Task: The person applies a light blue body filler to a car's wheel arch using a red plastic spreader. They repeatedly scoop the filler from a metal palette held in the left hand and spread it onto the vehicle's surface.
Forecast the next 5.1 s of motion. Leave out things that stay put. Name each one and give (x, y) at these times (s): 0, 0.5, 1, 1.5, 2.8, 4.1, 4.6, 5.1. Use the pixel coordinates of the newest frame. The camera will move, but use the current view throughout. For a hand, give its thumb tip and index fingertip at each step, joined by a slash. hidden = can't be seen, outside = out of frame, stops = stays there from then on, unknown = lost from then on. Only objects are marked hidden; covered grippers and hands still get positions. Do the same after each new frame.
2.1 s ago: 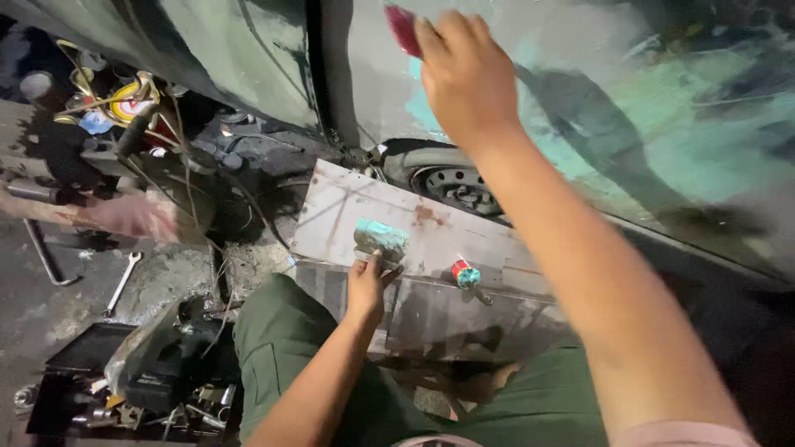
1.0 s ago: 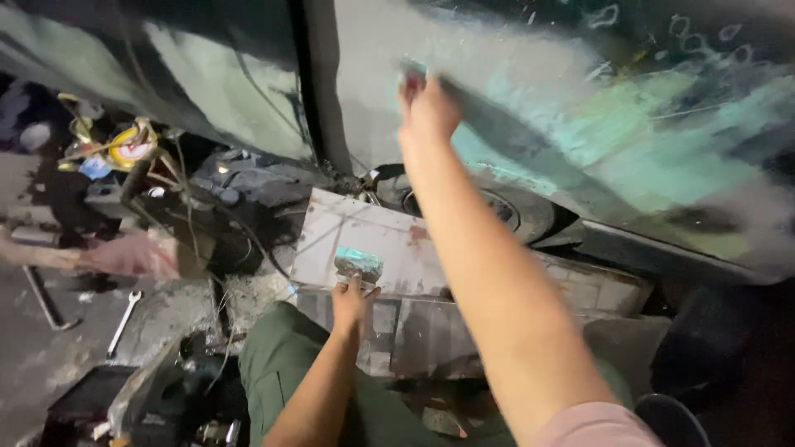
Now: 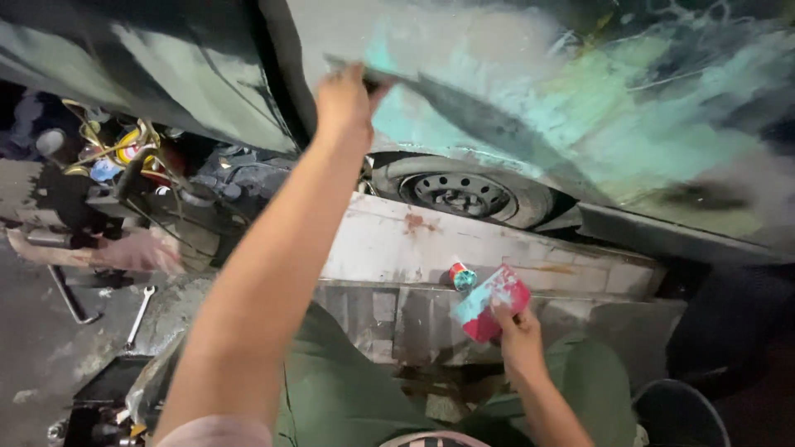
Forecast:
red plastic spreader: (491, 304) (459, 233) (382, 69) (393, 176) (499, 284) (390, 63) (405, 172) outside
metal putty scraper: (370, 77) (312, 183) (351, 254) (340, 256) (342, 112) (346, 253) (343, 259) (356, 261)
left hand: (356, 59)/(362, 64) (301, 186)/(318, 189) (350, 265)/(358, 271) (338, 269)/(340, 272) (342, 107)/(357, 112) (344, 264)/(351, 265) (340, 269)/(349, 271) (353, 264)/(358, 271)
right hand: (498, 301)/(495, 296) (456, 240)/(469, 216) (377, 77)/(364, 69) (384, 171)/(398, 178) (512, 292)/(508, 298) (377, 81)/(367, 71) (408, 168)/(412, 170) outside

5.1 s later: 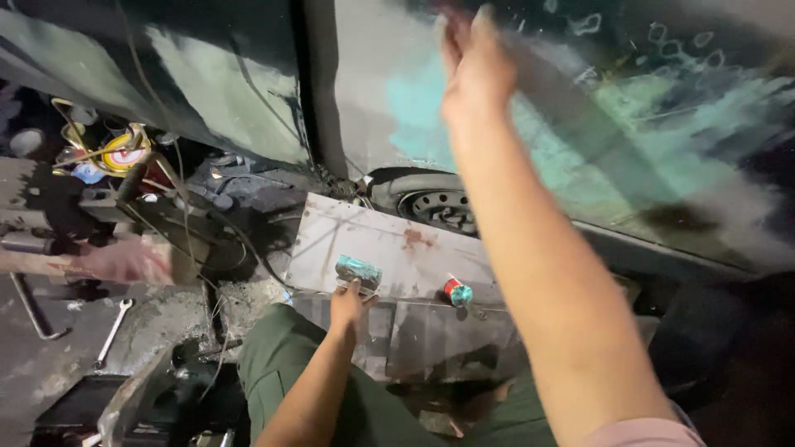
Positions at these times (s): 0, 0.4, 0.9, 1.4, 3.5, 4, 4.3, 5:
red plastic spreader: (457, 25) (589, 86) (513, 328) (498, 303) (576, 36) (523, 297) (491, 329) (516, 101)
metal putty scraper: (358, 274) (380, 243) (456, 98) (401, 199) (370, 223) (482, 115) (512, 75) (378, 290)
left hand: (355, 278)/(359, 285) (375, 248)/(374, 266) (445, 81)/(446, 88) (401, 208)/(397, 220) (367, 233)/(364, 248) (472, 106)/(473, 110) (506, 78)/(504, 91) (377, 301)/(375, 299)
right hand: (479, 27)/(472, 32) (595, 109)/(608, 100) (520, 332)/(521, 343) (506, 297)/(512, 281) (588, 30)/(590, 7) (515, 303)/(511, 287) (502, 339)/(497, 327) (500, 107)/(495, 91)

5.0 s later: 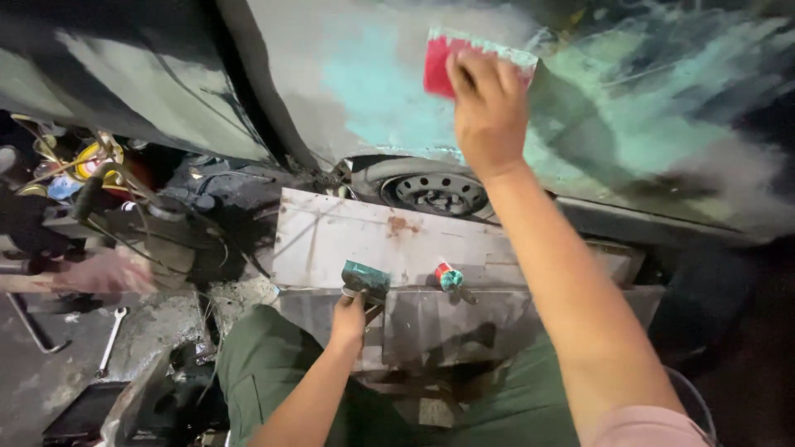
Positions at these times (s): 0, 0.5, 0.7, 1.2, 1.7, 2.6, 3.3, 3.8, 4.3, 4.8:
red plastic spreader: (475, 68) (420, 186) (413, 183) hidden hidden (446, 317) (477, 307) (504, 90) (463, 148) (436, 180)
metal putty scraper: (365, 282) (353, 284) (357, 283) (351, 281) (362, 281) (441, 169) (461, 73) (374, 298) (364, 286) (366, 291)
left hand: (364, 294)/(364, 292) (353, 292)/(350, 295) (352, 295)/(348, 297) (354, 292)/(360, 297) (366, 293)/(370, 298) (440, 163)/(439, 172) (457, 118)/(463, 122) (375, 305)/(363, 307) (365, 302)/(359, 301) (366, 304)/(356, 303)
right hand: (458, 78)/(449, 60) (418, 186)/(420, 184) (427, 182)/(422, 183) outside unknown

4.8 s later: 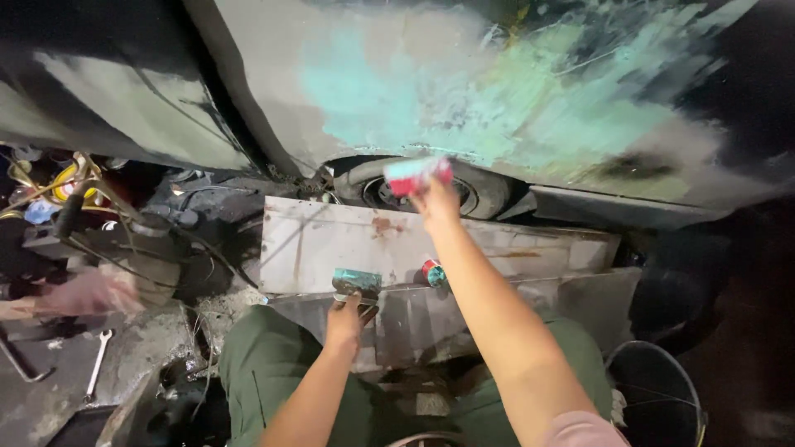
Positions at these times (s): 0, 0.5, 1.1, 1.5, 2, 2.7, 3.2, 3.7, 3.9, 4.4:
red plastic spreader: (417, 175) (438, 221) (470, 292) (470, 303) (462, 311) (464, 319) (456, 325) (456, 320) (469, 316) (505, 311)
metal putty scraper: (356, 286) (361, 272) (431, 301) (438, 319) (428, 321) (427, 328) (425, 359) (419, 342) (403, 357) (425, 356)
left hand: (358, 297)/(348, 298) (361, 289)/(365, 293) (427, 340)/(419, 346) (428, 357)/(421, 351) (422, 363)/(408, 375) (424, 370)/(411, 384) (429, 373)/(429, 351) (401, 374)/(409, 364) (400, 381)/(393, 388) (407, 374)/(404, 369)
right hand: (428, 168)/(432, 170) (577, 46)/(587, 40) (486, 292)/(478, 284) (487, 299)/(474, 293) (480, 310)/(466, 301) (480, 316)/(472, 316) (472, 320)/(461, 312) (471, 316)/(463, 312) (483, 308)/(478, 313) (519, 321)/(512, 309)

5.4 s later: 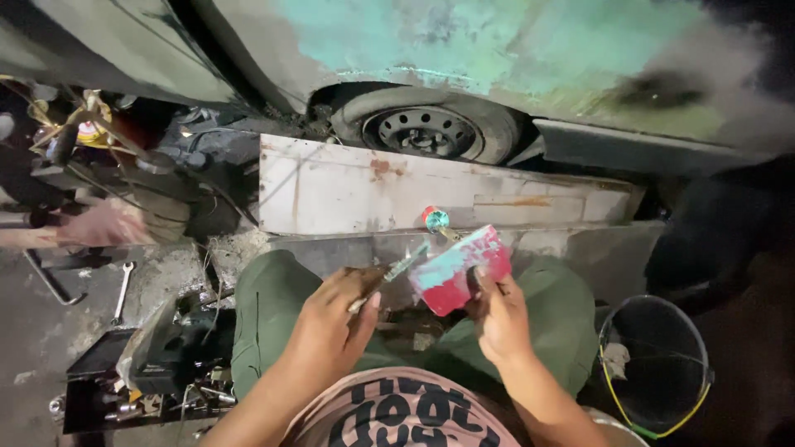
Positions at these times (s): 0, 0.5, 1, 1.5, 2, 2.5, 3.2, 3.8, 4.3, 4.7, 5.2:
red plastic spreader: (460, 269) (445, 266) (486, 288) (482, 298) (456, 264) (459, 285) (467, 316) (461, 281) (442, 274) (499, 288) (476, 321)
metal putty scraper: (397, 269) (410, 261) (395, 287) (385, 298) (419, 279) (397, 279) (398, 315) (419, 290) (402, 266) (390, 275) (407, 320)
left hand: (376, 299)/(381, 290) (370, 279)/(392, 262) (371, 299)/(385, 294) (355, 317)/(371, 317) (386, 305)/(413, 277) (371, 286)/(388, 273) (377, 314)/(386, 302) (375, 312)/(398, 286) (365, 289)/(391, 266) (364, 291)/(365, 296) (371, 307)/(378, 301)
right hand: (484, 273)/(475, 265) (461, 262)/(459, 252) (493, 299)/(494, 276) (490, 312)/(482, 290) (466, 266)/(456, 259) (480, 284)/(478, 284) (467, 324)/(453, 315) (478, 284)/(472, 279) (461, 272)/(456, 270) (507, 300)/(506, 283) (487, 336)/(464, 319)

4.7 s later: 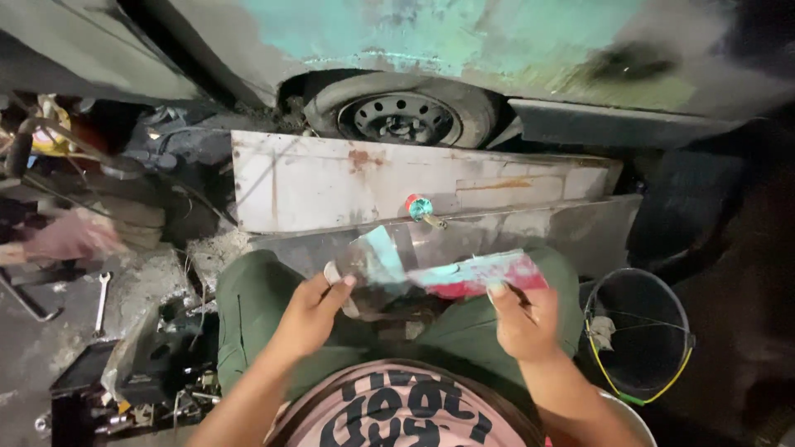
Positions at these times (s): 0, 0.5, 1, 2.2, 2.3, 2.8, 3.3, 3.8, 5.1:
red plastic spreader: (478, 274) (457, 309) (450, 276) (457, 274) (472, 267) (455, 305) (441, 267) (430, 259) (434, 259)
metal putty scraper: (371, 269) (391, 313) (378, 268) (363, 262) (373, 274) (381, 298) (402, 278) (377, 254) (388, 267)
left hand: (346, 288)/(348, 293) (351, 304)/(360, 297) (359, 295)/(353, 317) (350, 282)/(354, 274) (350, 289)/(355, 280) (350, 301)/(363, 293) (373, 302)/(386, 276) (348, 280)/(368, 263) (343, 306)/(377, 270)
right hand: (487, 286)/(485, 269) (468, 324)/(444, 309) (472, 276)/(468, 265) (475, 278)/(474, 267) (486, 279)/(482, 268) (459, 321)/(445, 303) (457, 269)/(452, 266) (445, 248)/(452, 280) (448, 261)/(442, 256)

